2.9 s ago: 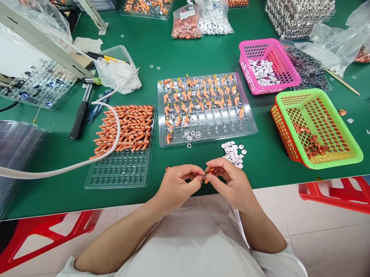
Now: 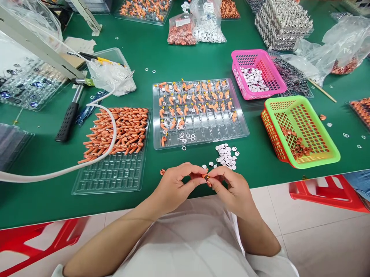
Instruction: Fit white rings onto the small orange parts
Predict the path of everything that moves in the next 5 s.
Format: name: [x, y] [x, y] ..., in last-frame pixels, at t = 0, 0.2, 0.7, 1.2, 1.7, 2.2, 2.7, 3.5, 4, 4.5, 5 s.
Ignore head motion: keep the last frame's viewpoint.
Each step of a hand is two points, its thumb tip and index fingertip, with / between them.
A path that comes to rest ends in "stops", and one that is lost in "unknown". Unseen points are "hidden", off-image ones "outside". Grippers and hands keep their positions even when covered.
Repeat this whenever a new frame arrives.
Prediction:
right hand: [211, 180]/[208, 181] [211, 181]/[206, 181] [211, 182]/[205, 180] [211, 181]/[204, 178] [213, 179]/[206, 180] [210, 178]/[203, 178] [206, 181]/[201, 178] [208, 181]/[204, 177] [207, 181]/[200, 177] [209, 181]/[199, 177] [207, 177]/[203, 173]

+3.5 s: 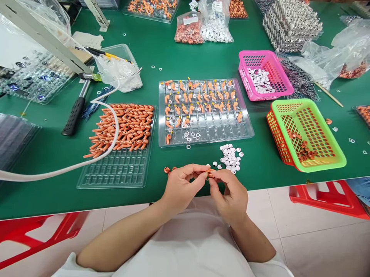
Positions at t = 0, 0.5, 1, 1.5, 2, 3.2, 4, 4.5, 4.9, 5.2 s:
small bent orange part with metal fitting: [209, 175] [208, 171] [207, 171] [207, 172] [209, 171] [209, 176] [214, 181] stops
left hand: [208, 174]/[211, 170] [208, 173]/[210, 170] [208, 174]/[210, 170] [209, 172]/[209, 169] [207, 173]/[210, 169] [206, 181]/[214, 183] [210, 186]/[219, 186] [204, 184]/[216, 183] stops

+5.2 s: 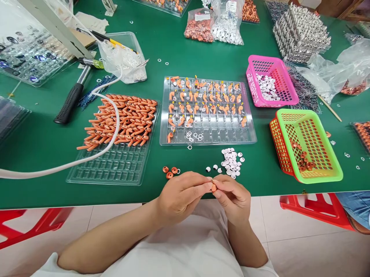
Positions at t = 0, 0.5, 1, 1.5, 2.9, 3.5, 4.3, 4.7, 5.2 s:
small bent orange part with metal fitting: [213, 188] [212, 186] [212, 187] [214, 187] [208, 192] [206, 186] [210, 191] stops
left hand: [204, 190]/[216, 188] [203, 190]/[213, 188] [204, 191]/[214, 190] [206, 189]/[216, 187] [212, 191]/[206, 195] [213, 196]/[211, 190] [210, 191]/[214, 193] [210, 192]/[217, 194] [209, 196]/[213, 194]
right hand: [215, 192]/[215, 184] [214, 191]/[214, 185] [213, 192]/[213, 186] [215, 191]/[214, 184] [217, 196]/[209, 191] [216, 193]/[211, 190] [212, 193]/[211, 187] [212, 191]/[209, 188] [211, 193]/[209, 190]

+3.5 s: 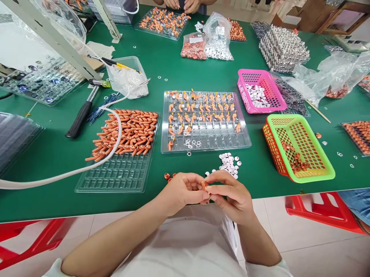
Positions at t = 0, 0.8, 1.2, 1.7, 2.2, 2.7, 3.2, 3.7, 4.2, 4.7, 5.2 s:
left hand: [212, 197]/[209, 193] [208, 193]/[212, 194] [209, 194]/[214, 195] [208, 198]/[211, 196] [208, 193]/[207, 190] [207, 189]/[202, 187] [205, 190]/[202, 188] [210, 203]/[207, 178] [209, 204]/[208, 182] [209, 209]/[209, 185] [209, 201]/[206, 183]
right hand: [214, 195]/[209, 191] [211, 195]/[209, 190] [211, 194]/[208, 191] [210, 195]/[207, 193] [209, 196]/[205, 189] [205, 194]/[203, 181] [204, 196]/[200, 182] [207, 197]/[204, 183] [207, 200]/[204, 185] [207, 203]/[204, 188] [205, 197]/[200, 185]

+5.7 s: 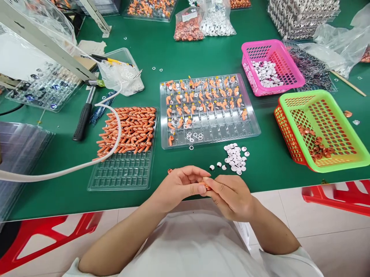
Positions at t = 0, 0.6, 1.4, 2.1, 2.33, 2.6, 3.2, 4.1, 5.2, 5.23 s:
small bent orange part with metal fitting: [207, 187] [209, 191] [209, 187] [206, 192] [206, 193] [204, 191] [211, 180] [206, 180] hidden hidden
left hand: [208, 187]/[209, 177] [211, 190]/[211, 181] [210, 197]/[210, 175] [213, 205]/[210, 182] [212, 205]/[210, 182] [211, 203]/[209, 183] [209, 189]/[205, 171] [206, 186]/[207, 185] [104, 161]/[107, 163] [104, 161]/[108, 163]
right hand: [211, 191]/[204, 181] [209, 193]/[203, 188] [211, 193]/[204, 182] [210, 199]/[203, 186] [210, 201]/[202, 189] [209, 200]/[201, 188] [211, 183]/[205, 181] [217, 186]/[216, 181] [219, 180]/[216, 174] [219, 181]/[215, 175]

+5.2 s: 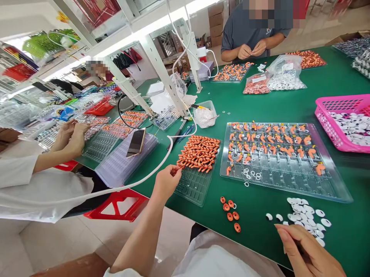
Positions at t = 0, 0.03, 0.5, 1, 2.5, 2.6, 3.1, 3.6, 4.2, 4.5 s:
small bent orange part with metal fitting: hidden hidden hidden hidden [285, 228] [282, 229] [277, 235] [270, 236] [284, 242] [291, 247]
left hand: [181, 170]/[181, 171] [181, 170]/[181, 172] [183, 168]/[181, 172] [198, 179]/[194, 175] [282, 238]/[280, 229] [284, 237]/[281, 231] [278, 236]/[274, 234] [272, 225]/[268, 218] [266, 236]/[283, 242] [269, 239]/[289, 247]
right hand: [281, 237]/[275, 226] [280, 237]/[275, 227] [279, 234]/[273, 229] [335, 235]/[327, 228] [291, 235]/[287, 224] [289, 238]/[286, 227] [286, 246]/[281, 229] [275, 245]/[277, 232] [276, 244]/[278, 240] [280, 241]/[282, 246]

